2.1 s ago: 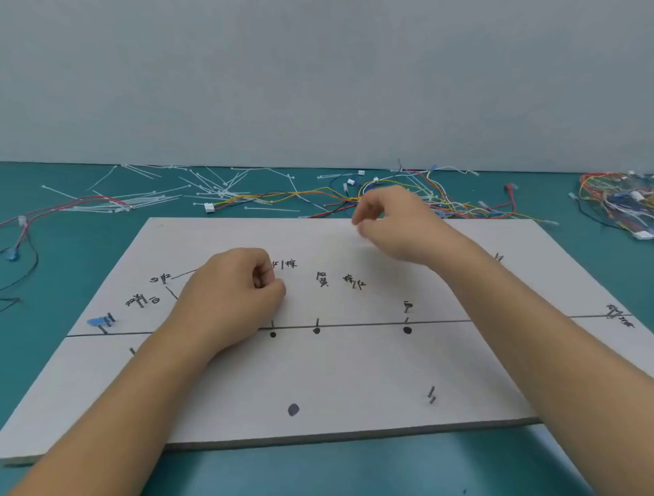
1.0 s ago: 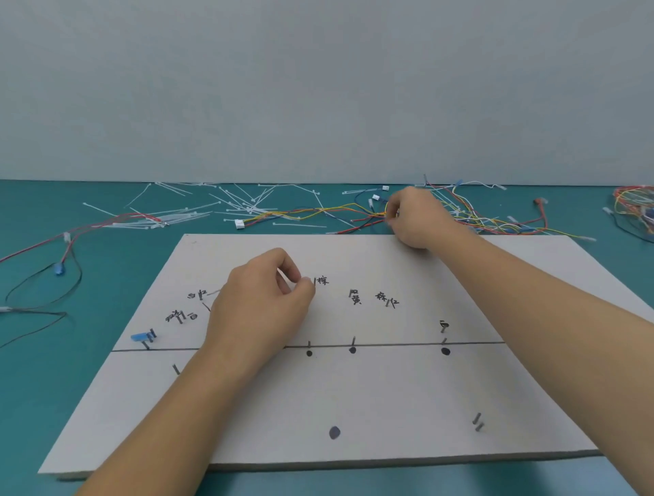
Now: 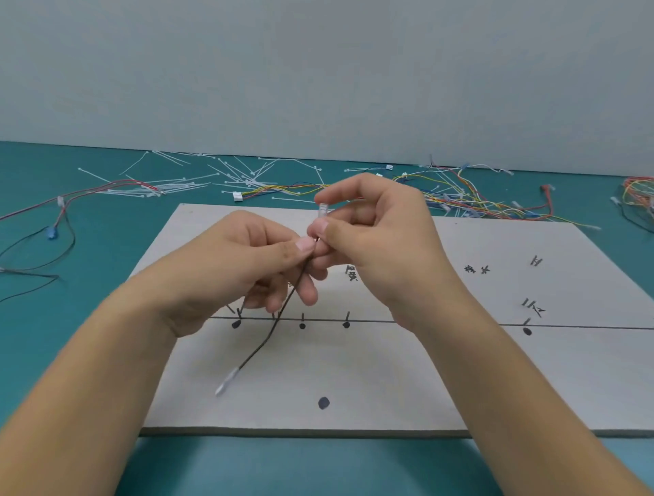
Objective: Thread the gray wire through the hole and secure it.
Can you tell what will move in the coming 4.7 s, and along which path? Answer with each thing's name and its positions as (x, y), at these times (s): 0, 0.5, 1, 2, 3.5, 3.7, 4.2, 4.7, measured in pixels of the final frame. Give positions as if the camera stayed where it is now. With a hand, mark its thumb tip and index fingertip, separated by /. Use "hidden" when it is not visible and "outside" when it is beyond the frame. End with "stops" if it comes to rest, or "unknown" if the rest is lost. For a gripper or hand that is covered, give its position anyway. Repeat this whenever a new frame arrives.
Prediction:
dark gray wire with clear terminals: (283, 307) (268, 313) (272, 323) (270, 335) stops
left hand: (318, 249)/(317, 278) (264, 318)/(276, 313) (265, 326)/(272, 331) (281, 237)/(275, 248) (269, 268)/(284, 271) (269, 268)/(286, 272) (273, 263)/(285, 270) (273, 258)/(285, 267)
right hand: (324, 227)/(322, 208) (289, 261)/(284, 250) (293, 263)/(271, 255) (297, 292)/(277, 276) (270, 307)/(270, 279) (269, 306)/(270, 278) (280, 286)/(277, 259) (409, 194)/(402, 193)

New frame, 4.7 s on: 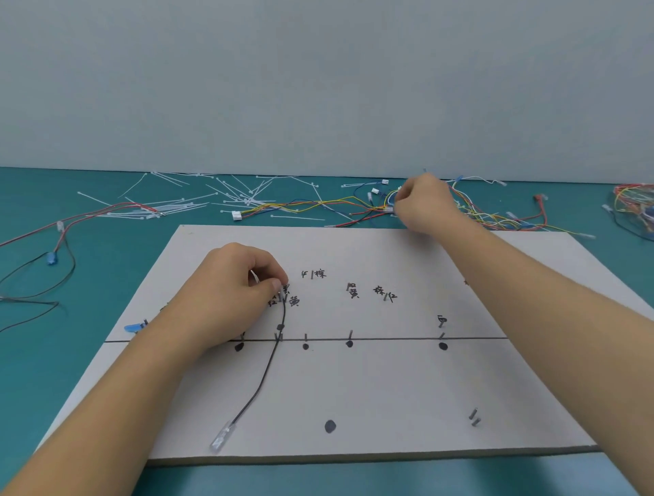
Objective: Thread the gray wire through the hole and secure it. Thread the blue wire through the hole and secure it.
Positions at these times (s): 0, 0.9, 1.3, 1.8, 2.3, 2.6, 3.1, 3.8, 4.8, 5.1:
blue wire pair with white connector: hidden hidden hidden (413, 152) (377, 203) (368, 215) (353, 234) (368, 231) (413, 234) (404, 262)
blue wire pair with white connector: hidden hidden hidden (390, 168) (388, 179) (386, 187) (384, 200) (381, 202) (378, 202) (375, 205)
tangle of multicolored wires: (386, 210) (384, 212) (388, 209) (402, 215) (369, 229) (415, 221) stops
left hand: (274, 277)/(286, 287) (273, 278)/(289, 285) (272, 279)/(288, 286) (272, 279)/(288, 286) (301, 267)/(305, 241) (379, 247)/(378, 251) (363, 219)/(365, 227) (328, 214)/(355, 218) (335, 217)/(348, 230) (347, 222)/(372, 182)
right hand: (405, 209)/(399, 208) (399, 199)/(404, 200) (406, 179)/(398, 176) (446, 111)/(433, 95) (383, 183)/(380, 192) (348, 225)/(359, 238) (377, 258)/(389, 282) (398, 242)/(404, 217) (466, 232)/(468, 213) (522, 245)/(480, 179)

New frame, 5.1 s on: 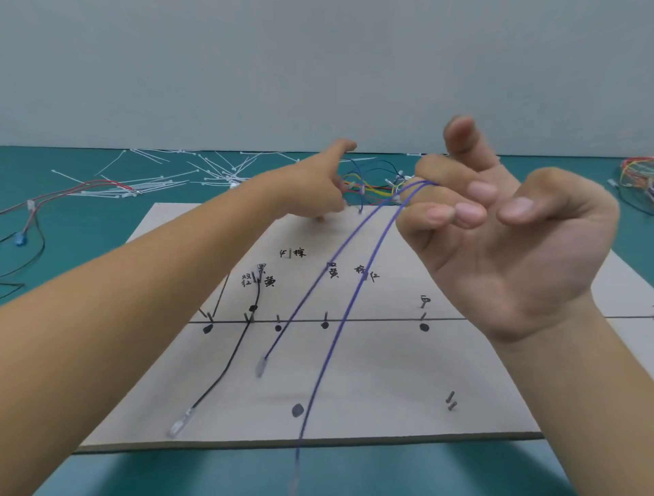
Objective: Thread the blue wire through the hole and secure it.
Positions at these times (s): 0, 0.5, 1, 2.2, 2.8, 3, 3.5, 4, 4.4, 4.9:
blue wire pair with white connector: (370, 235) (348, 242) (373, 350) (350, 362) (350, 357) (346, 406) (335, 422) (337, 422) (388, 415) (301, 338)
blue wire pair with white connector: (360, 179) (330, 205) stops
left hand: (329, 198)/(357, 155) (351, 248)/(368, 326) (380, 378)/(411, 424) (353, 281)/(352, 291) (357, 404)/(374, 351) outside/(350, 379) (212, 324)/(210, 330) (200, 334)/(220, 333) (250, 317)/(259, 325) (274, 219)/(300, 257)
right hand: (500, 213)/(454, 135) (374, 213)/(332, 165) (347, 251)/(323, 229) (356, 249)/(345, 228) (366, 253)/(346, 242) (348, 279)/(325, 274) (326, 302)/(303, 301) (334, 305)/(322, 309) (369, 303)/(359, 309) (294, 213)/(283, 204)

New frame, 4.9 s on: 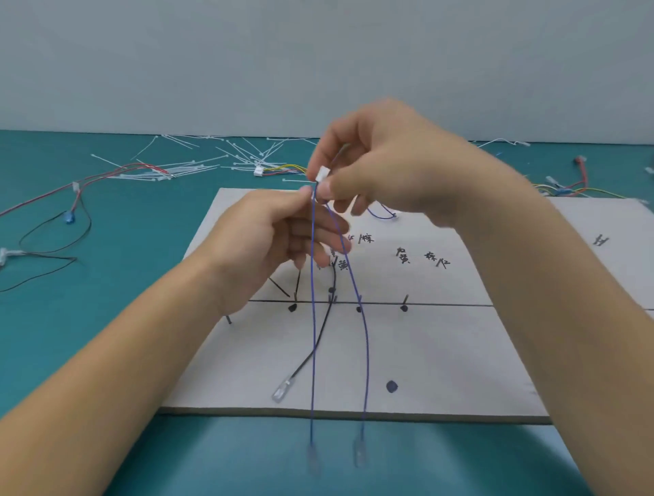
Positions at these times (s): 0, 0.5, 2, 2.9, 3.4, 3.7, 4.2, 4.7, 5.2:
blue wire pair with white connector: (337, 312) (329, 307) (377, 321) (280, 290) (289, 300) (291, 305) (303, 314) (282, 297) (288, 297)
left hand: (312, 199)/(336, 236) (308, 214)/(311, 222) (393, 283)/(397, 281) (278, 306)/(294, 278) (277, 319)/(299, 287) (278, 321)/(302, 305) (304, 349)/(304, 346) (211, 277)/(200, 269) (220, 262)/(221, 259)
right hand: (333, 192)/(323, 184) (318, 189)/(309, 186) (356, 205)/(340, 211) (321, 213)/(308, 211) (318, 220)/(308, 216) (303, 255)/(289, 259) (298, 289)/(299, 287) (293, 294)/(317, 293) (307, 286)/(320, 293)

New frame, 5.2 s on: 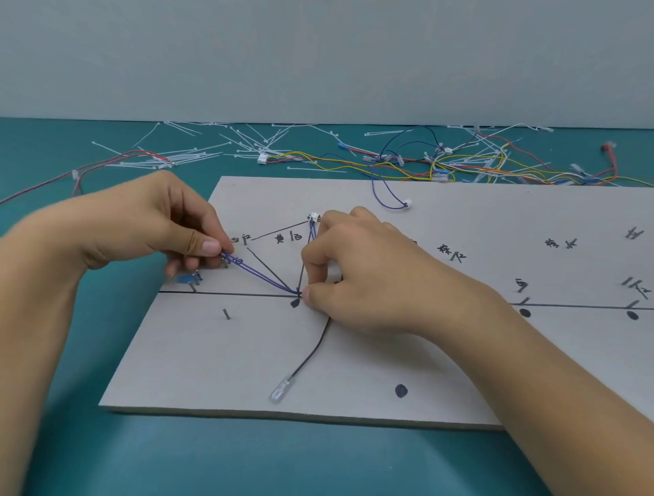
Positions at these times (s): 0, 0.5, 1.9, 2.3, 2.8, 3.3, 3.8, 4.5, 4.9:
left hand: (218, 254)/(220, 251) (214, 269)/(217, 252) (213, 221)/(239, 215) (235, 224)/(256, 224) (234, 222)/(256, 222) (227, 219)/(250, 219) stops
right hand: (310, 281)/(325, 288) (306, 282)/(324, 290) (310, 278)/(297, 264) (301, 274)/(296, 233) (388, 211)/(364, 207) (364, 248)/(323, 224) (356, 252)/(320, 233) (350, 253)/(322, 228) (349, 253)/(323, 233)

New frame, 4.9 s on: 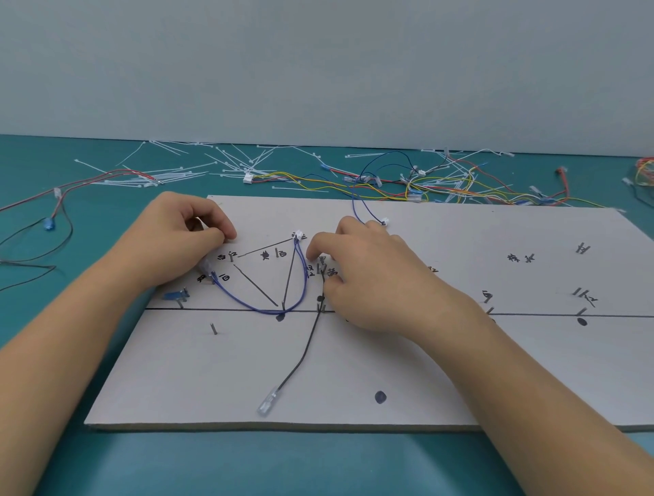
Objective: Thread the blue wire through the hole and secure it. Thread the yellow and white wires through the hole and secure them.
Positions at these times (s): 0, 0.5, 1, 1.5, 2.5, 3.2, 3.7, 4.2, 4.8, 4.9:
blue wire pair with white connector: (356, 195) (356, 195) (356, 195) (354, 182) (327, 194) stops
yellow and white wire pair: hidden hidden hidden hidden hidden hidden (455, 186) (459, 168) (514, 132) (514, 118)
right hand: (331, 269)/(307, 250) (342, 263)/(314, 241) (442, 195)/(430, 195) (424, 181)/(426, 187) (448, 152)/(458, 149) (462, 193)/(445, 188) (463, 187)/(456, 189) (476, 164)/(460, 175) (492, 123)/(514, 145) (493, 102)/(510, 134)

